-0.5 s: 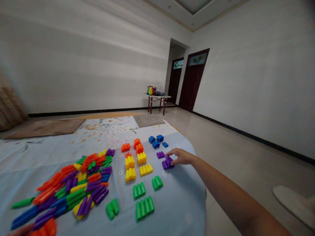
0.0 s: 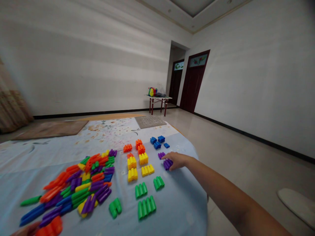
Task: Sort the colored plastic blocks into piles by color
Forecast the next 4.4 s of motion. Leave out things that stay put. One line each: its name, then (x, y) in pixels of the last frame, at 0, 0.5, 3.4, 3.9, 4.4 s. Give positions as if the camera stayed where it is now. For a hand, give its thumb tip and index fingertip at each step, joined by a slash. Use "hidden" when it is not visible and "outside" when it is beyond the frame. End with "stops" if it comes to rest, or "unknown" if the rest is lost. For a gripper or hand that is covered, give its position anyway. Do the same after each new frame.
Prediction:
purple two-prong block: (103, 194) (103, 194) (175, 157) stops
right hand: (171, 172)/(162, 159) (165, 172)/(158, 157) (170, 158)/(167, 155) (141, 201)/(134, 199) (140, 201)/(132, 196)

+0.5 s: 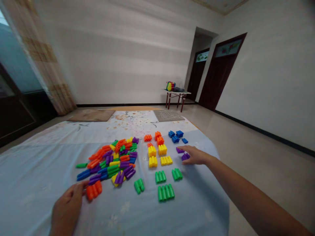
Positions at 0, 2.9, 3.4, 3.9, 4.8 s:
purple two-prong block: (129, 172) (193, 152) stops
right hand: (182, 164)/(175, 149) (189, 151)/(186, 148) (161, 184)/(155, 181) (159, 183)/(153, 178) (161, 189)/(153, 185)

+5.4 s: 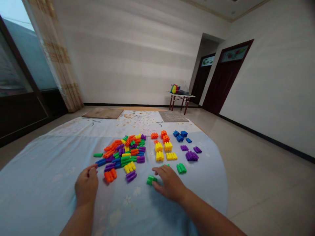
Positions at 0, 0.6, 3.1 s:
purple two-prong block: (131, 176) (131, 177) (169, 149)
right hand: (155, 183)/(152, 172) (141, 182)/(133, 176) (171, 155)/(168, 146)

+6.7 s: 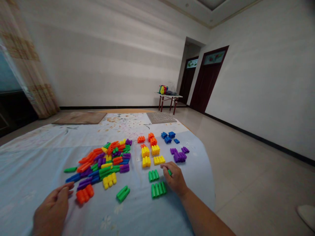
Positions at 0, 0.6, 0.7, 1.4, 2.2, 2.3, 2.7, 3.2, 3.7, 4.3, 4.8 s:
green two-prong block: (123, 193) (122, 195) (121, 196) (158, 170) (158, 187) (157, 187) (157, 187) (155, 190) stops
green four-prong block: (158, 189) (158, 189) (158, 189) (158, 189) (158, 189) (158, 189) (158, 189) (155, 194) stops
right hand: (165, 168)/(160, 167) (118, 207)/(124, 192) (119, 209)/(122, 193) (163, 177)/(155, 165) (161, 198)/(152, 182) (161, 200)/(153, 181) (161, 198)/(152, 182) (157, 204)/(149, 186) (160, 179)/(151, 168) (155, 180)/(150, 171) (154, 203)/(151, 186)

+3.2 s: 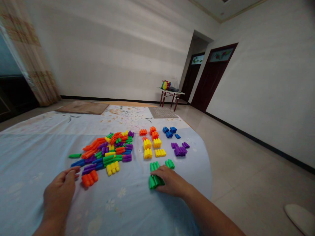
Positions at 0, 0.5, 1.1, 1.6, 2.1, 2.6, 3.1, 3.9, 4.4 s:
green single-prong block: (109, 158) (109, 158) (109, 158) (109, 158) (109, 158) (109, 158) (109, 158) (109, 161) (106, 180)
right hand: (158, 191)/(150, 175) (161, 169)/(153, 159) (156, 170)/(151, 162) (155, 191)/(152, 175) (162, 189)/(158, 177) (173, 167)/(172, 160) (169, 169)/(168, 163) (112, 167)/(108, 158) (110, 182)/(105, 179)

